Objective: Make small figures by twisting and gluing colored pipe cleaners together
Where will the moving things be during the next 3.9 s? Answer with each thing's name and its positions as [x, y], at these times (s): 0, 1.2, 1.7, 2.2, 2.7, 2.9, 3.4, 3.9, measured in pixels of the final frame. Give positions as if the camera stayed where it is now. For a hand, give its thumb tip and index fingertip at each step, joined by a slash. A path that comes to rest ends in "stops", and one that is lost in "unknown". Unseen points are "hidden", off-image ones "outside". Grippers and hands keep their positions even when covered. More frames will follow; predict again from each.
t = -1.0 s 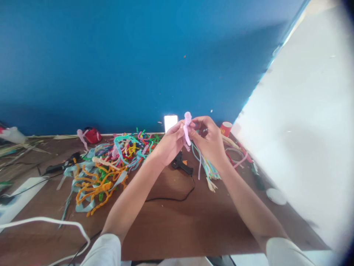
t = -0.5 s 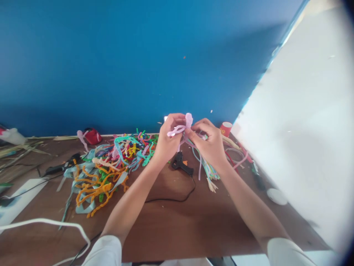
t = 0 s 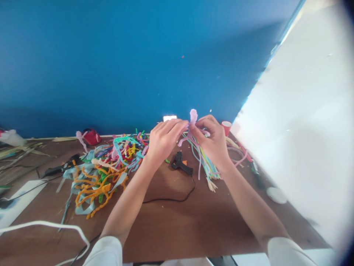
lilac pipe cleaner figure: [192, 125] [186, 134] [196, 128] [193, 129] [202, 125] [202, 125] stops
left hand: [185, 130]/[188, 125] [186, 127]/[184, 136] [189, 132]/[189, 127] [183, 129]/[186, 134] [189, 134]/[192, 130] [190, 133]/[195, 130] [202, 141]/[199, 136] [206, 150]/[197, 141]
right hand: [192, 125]/[195, 132] [190, 135]/[184, 134] [194, 126]/[198, 136] [193, 133]/[200, 138] [200, 127]/[209, 134] [201, 126]/[210, 133] [199, 130]/[206, 137] [198, 129]/[203, 136]

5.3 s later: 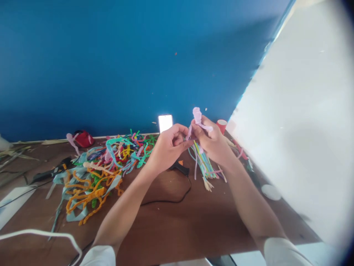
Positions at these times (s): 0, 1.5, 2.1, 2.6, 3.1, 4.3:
lilac pipe cleaner figure: [197, 123] [200, 129] [198, 131] [203, 130] [205, 131] [202, 135]
left hand: [198, 144]/[189, 138] [179, 131]/[180, 132] [180, 135]/[180, 136] [182, 132]/[187, 132] [184, 136]/[188, 138] [182, 126]/[186, 131]
right hand: [191, 126]/[193, 130] [188, 133]/[187, 132] [185, 138]/[183, 137] [186, 133]/[187, 132] [190, 135]/[187, 135] [183, 144]/[191, 145]

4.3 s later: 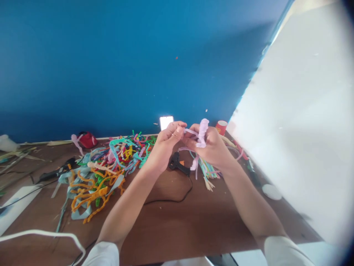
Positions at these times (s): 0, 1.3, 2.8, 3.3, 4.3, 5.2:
lilac pipe cleaner figure: [201, 134] [195, 134] [191, 133] [194, 132] [182, 144] [194, 133]
left hand: [183, 126]/[187, 131] [181, 138]/[191, 134] [184, 127]/[182, 136] [184, 139]/[185, 138] [185, 134]/[174, 142] [181, 132]/[184, 132]
right hand: [184, 144]/[192, 144] [191, 126]/[200, 144] [189, 135]/[192, 140] [189, 129]/[192, 138] [187, 140]/[185, 144] [185, 132]/[187, 141]

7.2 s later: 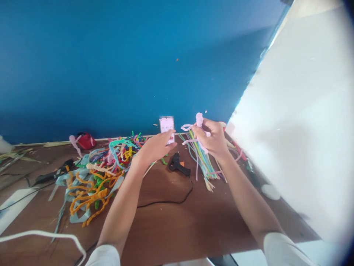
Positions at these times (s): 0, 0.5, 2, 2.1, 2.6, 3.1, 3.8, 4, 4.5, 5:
lilac pipe cleaner figure: [199, 126] [196, 132] [197, 134] [197, 134] [185, 146] [202, 132] [201, 143] [189, 147] [205, 132] [200, 137]
left hand: [176, 143]/[176, 132] [184, 135]/[184, 138] [183, 133]/[183, 135] [182, 132]/[180, 139] [181, 134]/[177, 146] [188, 137]/[190, 133] [190, 134]/[183, 148] [186, 133]/[177, 144] [189, 138]/[193, 133] [184, 136]/[181, 142]
right hand: [193, 127]/[195, 134] [188, 130]/[191, 139] [187, 133]/[189, 141] [187, 136]/[189, 143] [185, 141]/[185, 147] [193, 130]/[193, 137] [190, 143]/[195, 149] [187, 140]/[189, 145] [193, 130]/[195, 139] [190, 140]/[191, 146]

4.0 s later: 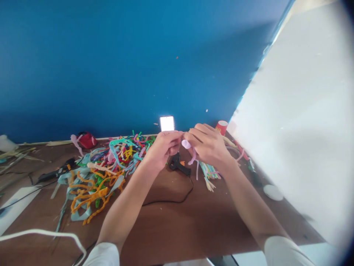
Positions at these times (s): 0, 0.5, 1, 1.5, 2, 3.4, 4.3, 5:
lilac pipe cleaner figure: [188, 146] [204, 132] [200, 136] [187, 148] [204, 133] [203, 132] [202, 134] [193, 128]
left hand: [185, 133]/[176, 144] [188, 137]/[192, 133] [183, 135]/[180, 141] [183, 129]/[177, 143] [186, 135]/[189, 134] [185, 132]/[185, 132] [188, 133]/[181, 144] [181, 126]/[177, 134]
right hand: [187, 139]/[188, 144] [192, 130]/[195, 139] [190, 140]/[190, 146] [185, 141]/[186, 145] [191, 133]/[192, 140] [188, 131]/[191, 138] [187, 138]/[189, 142] [185, 129]/[191, 134]

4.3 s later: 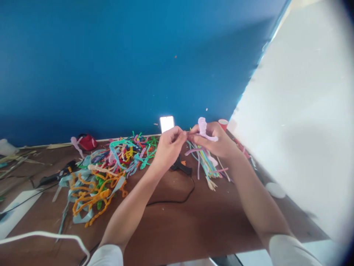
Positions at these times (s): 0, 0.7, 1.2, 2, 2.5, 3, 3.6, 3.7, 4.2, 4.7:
lilac pipe cleaner figure: [203, 132] [194, 126] [190, 126] [181, 131] [180, 133] [176, 134] [166, 143] [162, 143] [144, 152] [144, 152]
bunch of light blue pipe cleaners: [206, 162] [206, 162] [206, 162] [206, 162] [206, 162] [206, 162] [206, 162] [206, 162] [204, 155] [204, 150]
left hand: [189, 132]/[182, 143] [182, 124]/[178, 133] [182, 129]/[185, 133] [175, 131]/[171, 139] [172, 126]/[174, 130] [173, 127]/[175, 128] [165, 132]/[166, 132] [161, 133]/[163, 134] [143, 125]/[132, 117] [150, 120]/[149, 118]
right hand: [188, 137]/[190, 141] [186, 128]/[192, 133] [188, 129]/[187, 130] [181, 138]/[176, 129] [186, 138]/[180, 134] [182, 138]/[178, 137] [194, 129]/[191, 132] [195, 129]/[192, 130] [201, 143]/[202, 140] [201, 141]/[203, 138]

